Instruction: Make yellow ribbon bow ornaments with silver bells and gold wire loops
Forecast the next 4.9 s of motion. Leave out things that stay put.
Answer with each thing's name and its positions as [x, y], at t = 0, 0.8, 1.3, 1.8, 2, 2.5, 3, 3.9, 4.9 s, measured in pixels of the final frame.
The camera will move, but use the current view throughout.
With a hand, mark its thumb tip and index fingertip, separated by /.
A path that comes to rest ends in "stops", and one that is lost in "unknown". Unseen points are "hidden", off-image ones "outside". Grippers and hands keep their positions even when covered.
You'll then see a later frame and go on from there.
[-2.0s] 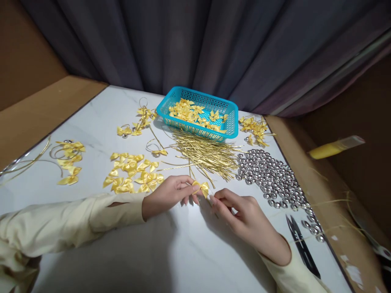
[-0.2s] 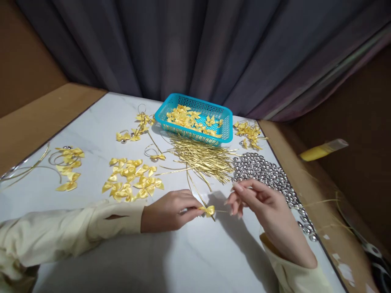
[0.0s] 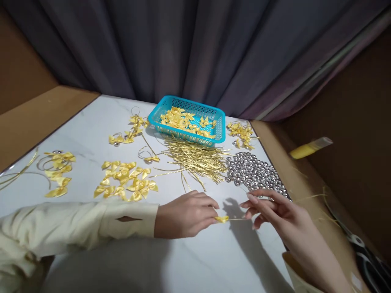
yellow ribbon bow: [222, 219] [244, 220] [243, 219] [242, 216] [243, 215] [242, 215] [242, 214] [230, 185] [225, 178]
gold wire strand: [237, 219] [243, 211] [242, 211] [242, 207] [243, 206] [241, 206] [240, 206] hidden [250, 174]
silver bell: hidden hidden hidden hidden hidden hidden [230, 169] [240, 180] [274, 158]
left hand: [238, 219]/[237, 220] [262, 222]/[260, 220] [261, 221]/[261, 219] [260, 218]/[260, 216] [260, 217]/[259, 216] [259, 216]/[258, 215] [259, 216]/[259, 214] [251, 186]/[250, 190] [247, 174]/[247, 179]
right hand: [270, 196]/[267, 197] [262, 184]/[266, 193] [260, 182]/[262, 191] [263, 175]/[264, 184] [262, 174]/[264, 184] [255, 173]/[256, 179] [251, 173]/[245, 169] [257, 181]/[264, 182] [313, 155]/[307, 158]

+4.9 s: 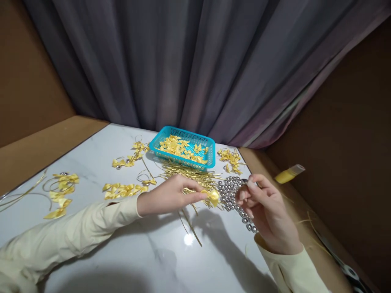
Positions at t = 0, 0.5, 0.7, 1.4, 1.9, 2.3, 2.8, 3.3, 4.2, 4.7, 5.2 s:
yellow ribbon bow: [211, 197] [199, 193] [197, 193] [205, 200] [210, 200] [208, 193] [211, 193] [215, 207] [214, 205] [209, 191] [209, 187]
gold wire strand: [229, 194] [222, 192] [216, 193] [234, 188] [240, 201] [240, 205] [234, 202] [230, 199] [229, 196] [213, 200] [212, 198]
silver bell: [245, 181] [241, 187] [231, 191] [253, 172] [268, 194] [208, 199] [209, 201] [213, 215] [210, 214] [212, 205] [211, 201]
left hand: [227, 194]/[228, 199] [213, 185]/[216, 194] [210, 184]/[210, 190] [219, 194]/[213, 202] [220, 204]/[222, 209] [218, 197]/[222, 201] [219, 197]/[235, 192] [230, 206]/[233, 215] [230, 202]/[231, 213] [223, 189]/[227, 201] [221, 188]/[223, 200]
right hand: [265, 180]/[267, 183] [263, 187]/[265, 190] [250, 190]/[255, 194] [272, 173]/[277, 173] [294, 199]/[301, 201] [285, 213]/[289, 204] [281, 207]/[287, 212] [262, 186]/[267, 189] [256, 187]/[256, 189] [235, 208]/[235, 219] [232, 203]/[232, 214]

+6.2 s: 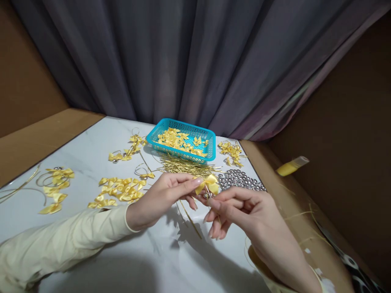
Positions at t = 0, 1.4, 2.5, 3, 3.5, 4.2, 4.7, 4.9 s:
yellow ribbon bow: [206, 184] [206, 182] [201, 174] [213, 202] [213, 206] [212, 201] [209, 193] [208, 191]
gold wire strand: [208, 191] [208, 190] [199, 187] [198, 215] [200, 220] [204, 210] [199, 203] [198, 203]
silver bell: [206, 196] [207, 195] [193, 197] [194, 224] [198, 232] [200, 220] [195, 211] [194, 212]
left hand: [221, 181]/[221, 196] [221, 182]/[220, 196] [215, 178]/[220, 181] [227, 200]/[231, 212] [226, 203]/[227, 220] [225, 199]/[227, 211] [225, 189]/[229, 203] [225, 188]/[227, 201]
right hand: [228, 199]/[229, 213] [229, 197]/[229, 208] [240, 190]/[240, 183] [232, 178]/[232, 206] [227, 191]/[236, 208] [227, 183]/[237, 201] [230, 176]/[237, 193] [230, 174]/[239, 191]

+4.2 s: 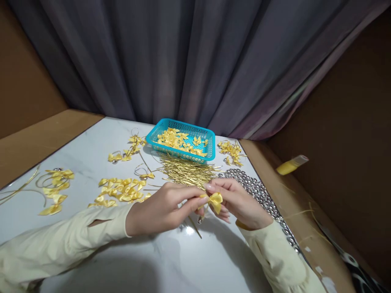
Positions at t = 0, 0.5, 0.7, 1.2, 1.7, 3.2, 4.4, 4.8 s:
yellow ribbon bow: [211, 201] [208, 193] [208, 191] [209, 202] [206, 209] [211, 213] [210, 219] [208, 218]
gold wire strand: [203, 210] [199, 202] [198, 203] [199, 209] [198, 221] [210, 194] [211, 194] [217, 188]
silver bell: [200, 220] [195, 211] [194, 212] [193, 214] [195, 231] [209, 226] [208, 228] [207, 224]
left hand: [225, 199]/[227, 211] [225, 189]/[229, 202] [225, 187]/[226, 200] [222, 199]/[227, 215] [228, 204]/[224, 219] [225, 205]/[222, 220] [229, 211]/[228, 229] [225, 209]/[222, 224]
right hand: [226, 182]/[237, 201] [230, 175]/[236, 193] [230, 174]/[239, 190] [223, 184]/[234, 199] [223, 187]/[233, 202] [229, 170]/[236, 184] [233, 166]/[238, 176] [250, 158]/[246, 166]

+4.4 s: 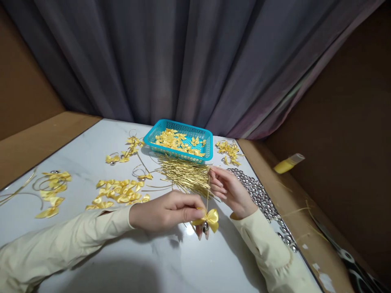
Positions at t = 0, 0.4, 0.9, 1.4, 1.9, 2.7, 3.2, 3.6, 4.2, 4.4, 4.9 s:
yellow ribbon bow: [206, 218] [206, 217] [208, 204] [209, 195] [206, 194] [206, 209] [207, 213] [206, 213] [202, 191] [202, 191] [200, 187]
gold wire strand: [208, 194] [213, 188] hidden hidden hidden hidden hidden hidden [212, 195] hidden hidden
silver bell: [205, 227] [204, 223] [205, 211] [205, 200] [200, 196] [196, 210] [197, 213] [199, 215] [197, 197] [197, 199] [197, 195]
left hand: [225, 210]/[225, 228] [222, 208]/[219, 223] [221, 199]/[225, 213] [224, 201]/[216, 208] [222, 190]/[216, 210] [222, 195]/[221, 199] [224, 195]/[222, 203] [225, 197]/[224, 205] [217, 185]/[217, 189] [217, 186]/[217, 192] [218, 185]/[215, 187]
right hand: [229, 166]/[235, 176] [246, 158]/[242, 165] [234, 204]/[232, 208] [233, 198]/[239, 216] [228, 197]/[231, 215] [227, 210]/[230, 218] [224, 212]/[232, 227] [221, 203]/[233, 221] [232, 189]/[237, 190] [219, 204]/[225, 223] [216, 199]/[217, 211]

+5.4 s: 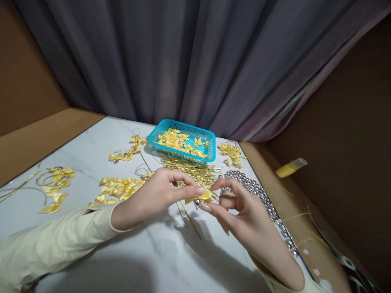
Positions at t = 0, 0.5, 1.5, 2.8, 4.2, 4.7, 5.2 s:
yellow ribbon bow: [201, 195] [201, 199] [204, 205] [206, 206] [209, 199] [212, 191] [214, 191]
silver bell: [198, 202] [197, 206] [201, 210] [200, 213] [210, 208] [209, 199] [208, 193]
left hand: [222, 189]/[219, 196] [223, 190]/[218, 198] [226, 192]/[223, 200] [227, 200]/[223, 204] [224, 184]/[213, 198] [232, 197]/[226, 213] [226, 190]/[224, 201]
right hand: [221, 201]/[229, 195] [220, 217]/[222, 223] [226, 222]/[228, 215] [220, 219]/[239, 228] [234, 198]/[248, 226] [237, 200]/[243, 220] [237, 197]/[238, 217]

